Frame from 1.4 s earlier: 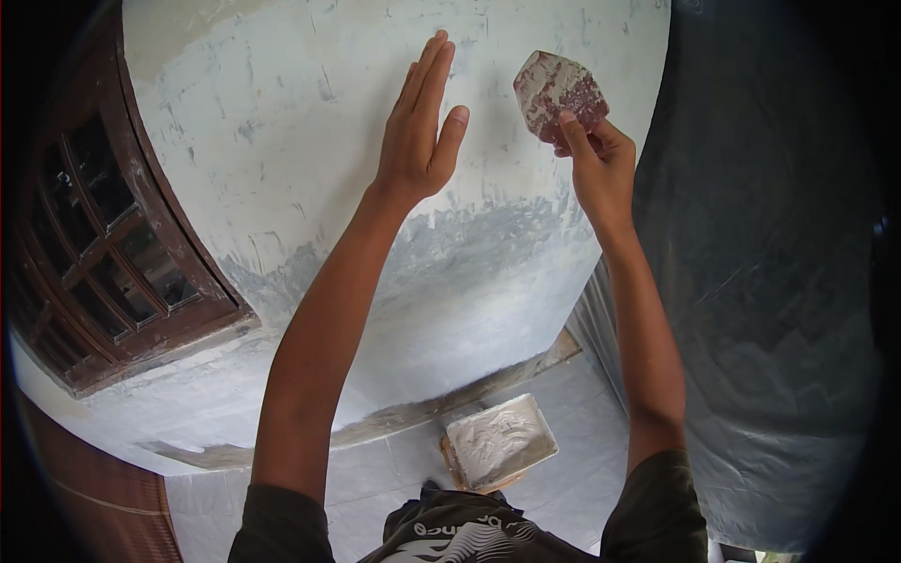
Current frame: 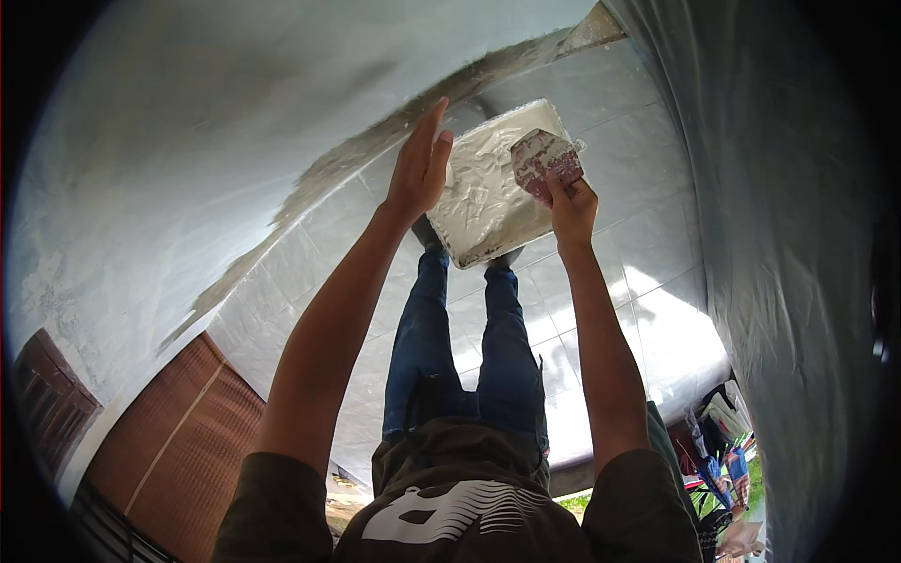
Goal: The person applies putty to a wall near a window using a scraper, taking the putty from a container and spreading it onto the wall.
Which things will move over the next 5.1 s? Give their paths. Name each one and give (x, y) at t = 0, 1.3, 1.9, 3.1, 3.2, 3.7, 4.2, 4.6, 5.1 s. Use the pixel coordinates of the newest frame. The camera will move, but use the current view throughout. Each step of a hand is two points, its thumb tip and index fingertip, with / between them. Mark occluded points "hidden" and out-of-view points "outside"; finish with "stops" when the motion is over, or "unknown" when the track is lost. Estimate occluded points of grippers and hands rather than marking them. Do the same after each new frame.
reddish putty scraper: (545, 163) (499, 156) (501, 149) (527, 156) (533, 158) (538, 20) hidden hidden hidden
left hand: (446, 133)/(442, 100) (468, 153)/(453, 126) (471, 150)/(449, 130) (445, 161)/(421, 132) (435, 162)/(411, 128) (98, 194)/(119, 28) unknown
right hand: (547, 171)/(543, 178) (498, 160)/(496, 158) (502, 156)/(502, 149) (540, 172)/(534, 161) (544, 174)/(536, 160) (587, 61)/(546, 37) unknown

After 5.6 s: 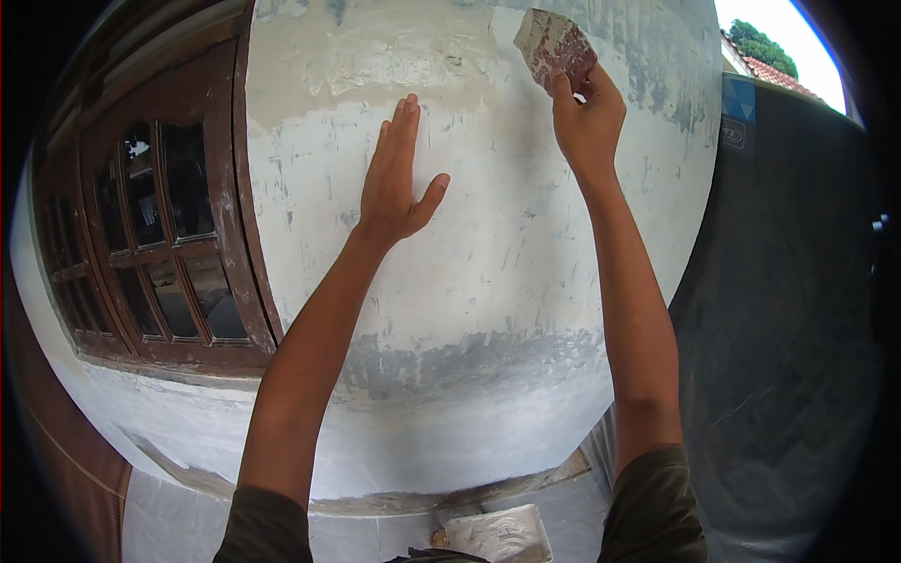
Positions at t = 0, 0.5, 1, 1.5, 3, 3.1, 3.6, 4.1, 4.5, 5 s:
reddish putty scraper: (555, 49) (503, 34) (498, 64) (532, 50) (515, 43) (516, 55) (511, 62) (492, 51) (497, 90) (486, 43)
right hand: (553, 70)/(554, 58) (526, 57)/(513, 35) (515, 94)/(507, 71) (544, 82)/(538, 56) (528, 71)/(523, 56) (526, 81)/(520, 65) (523, 94)/(520, 72) (509, 80)/(498, 60) (512, 118)/(504, 99) (499, 71)/(491, 49)

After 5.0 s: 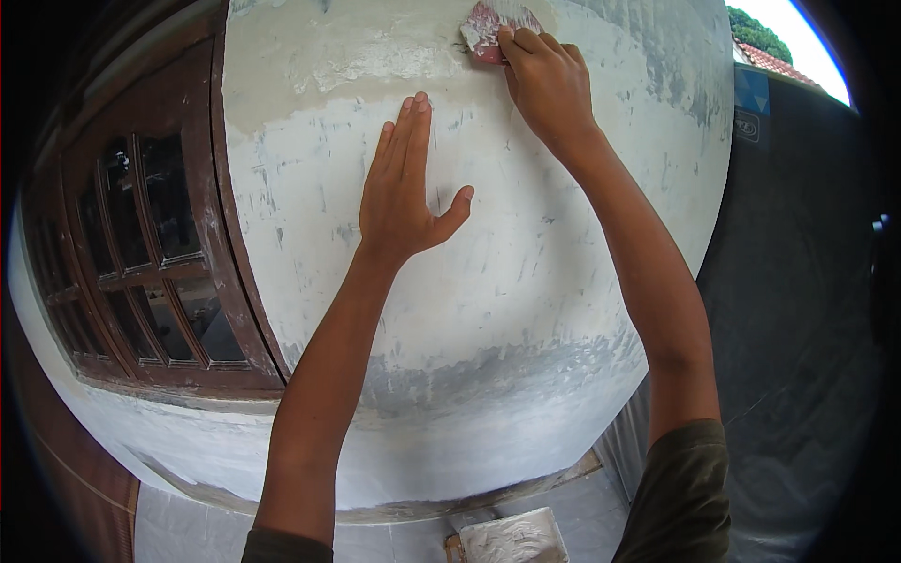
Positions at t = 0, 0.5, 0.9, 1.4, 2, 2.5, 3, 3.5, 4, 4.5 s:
reddish putty scraper: (496, 30) (505, 73) (482, 53) (476, 38) (481, 66) (482, 85) (488, 23) (490, 53) (479, 60) (561, 46)
left hand: (459, 184)/(427, 104) (458, 185)/(425, 105) (459, 184)/(423, 102) (458, 182)/(415, 101) stops
right hand: (511, 61)/(502, 36) (516, 111)/(511, 81) (498, 81)/(489, 62) (490, 76)/(482, 52) (492, 102)/(489, 75) (496, 119)/(486, 93) (503, 52)/(491, 23) (504, 89)/(497, 61) (495, 93)/(481, 63) (568, 72)/(555, 64)

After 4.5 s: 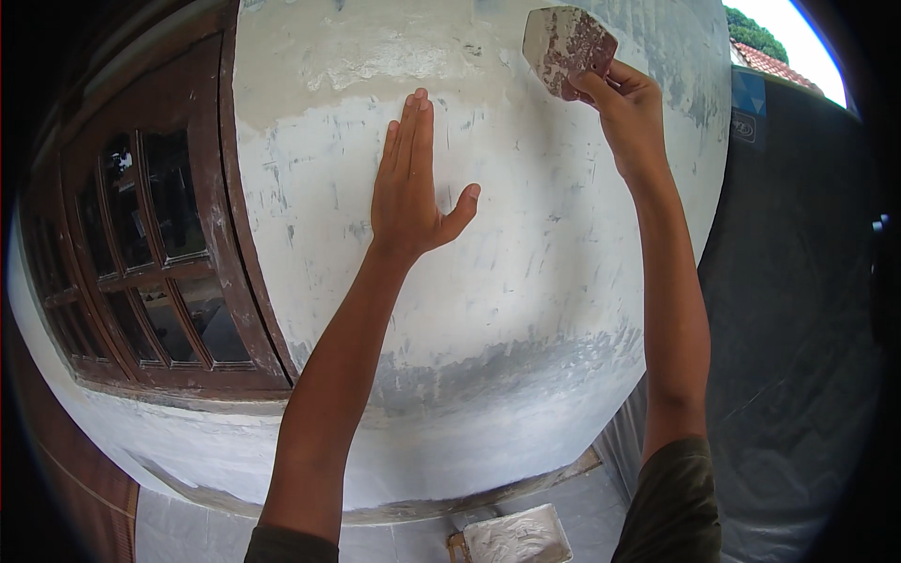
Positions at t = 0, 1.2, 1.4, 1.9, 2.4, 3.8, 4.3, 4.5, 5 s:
reddish putty scraper: (567, 51) (494, 71) (495, 101) (517, 23) (502, 6) outside (478, 35) (491, 43) (489, 19)
right hand: (575, 75)/(562, 68) (506, 110)/(496, 75) (521, 133)/(509, 104) (549, 19)/(541, 13) outside outside (504, 68)/(494, 56) (527, 64)/(512, 46) (520, 43)/(503, 27)

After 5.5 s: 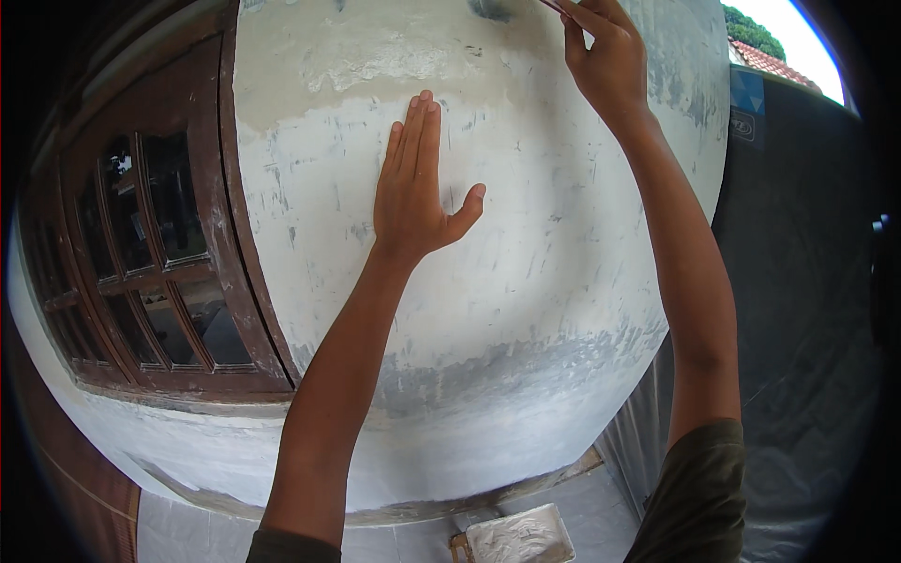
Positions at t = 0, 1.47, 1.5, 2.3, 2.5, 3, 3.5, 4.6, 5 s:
reddish putty scraper: (555, 6) (558, 79) (558, 82) (628, 263) (620, 348) (571, 492) outside outside outside
left hand: (471, 183)/(434, 105) (468, 181)/(434, 105) (469, 182)/(434, 105) (469, 197)/(437, 125) (509, 304)/(492, 246) (517, 517)/(507, 483) outside/(488, 551) outside/(490, 560) outside/(489, 560)
right hand: (566, 26)/(554, 13) (586, 113)/(575, 86) (587, 115)/(576, 88) (639, 282)/(649, 262) (625, 363)/(631, 348) (575, 500)/(578, 496) outside/(532, 562) outside outside

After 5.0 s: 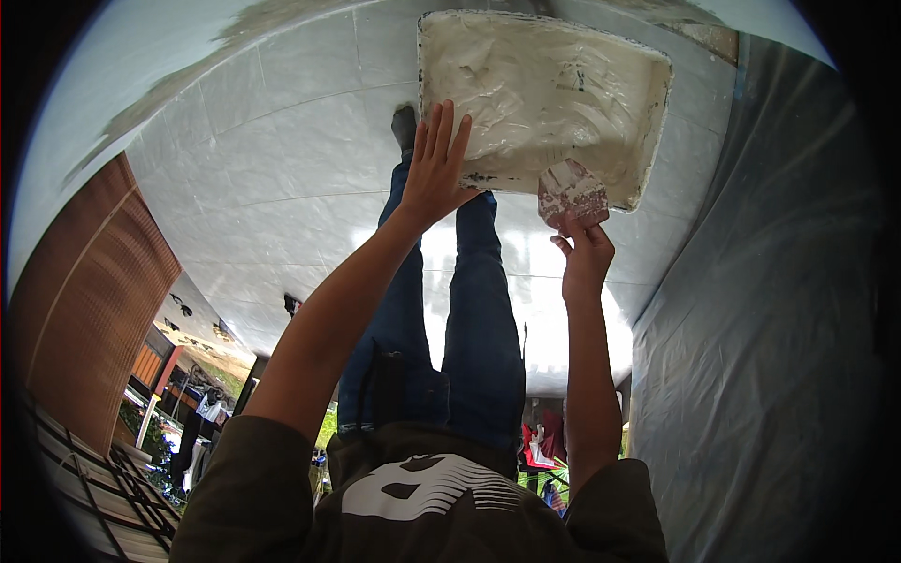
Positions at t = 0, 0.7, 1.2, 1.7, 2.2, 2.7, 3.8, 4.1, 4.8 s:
reddish putty scraper: (572, 196) (593, 245) (584, 199) (531, 176) (510, 183) (559, 156) (638, 110) (576, 112) (652, 92)
right hand: (566, 215)/(563, 216) (587, 260)/(588, 257) (602, 199)/(595, 199) (554, 179)/(549, 177) (534, 188)/(525, 183) (563, 179)/(564, 177) (632, 123)/(632, 116) (581, 126)/(582, 116) (642, 104)/(642, 97)

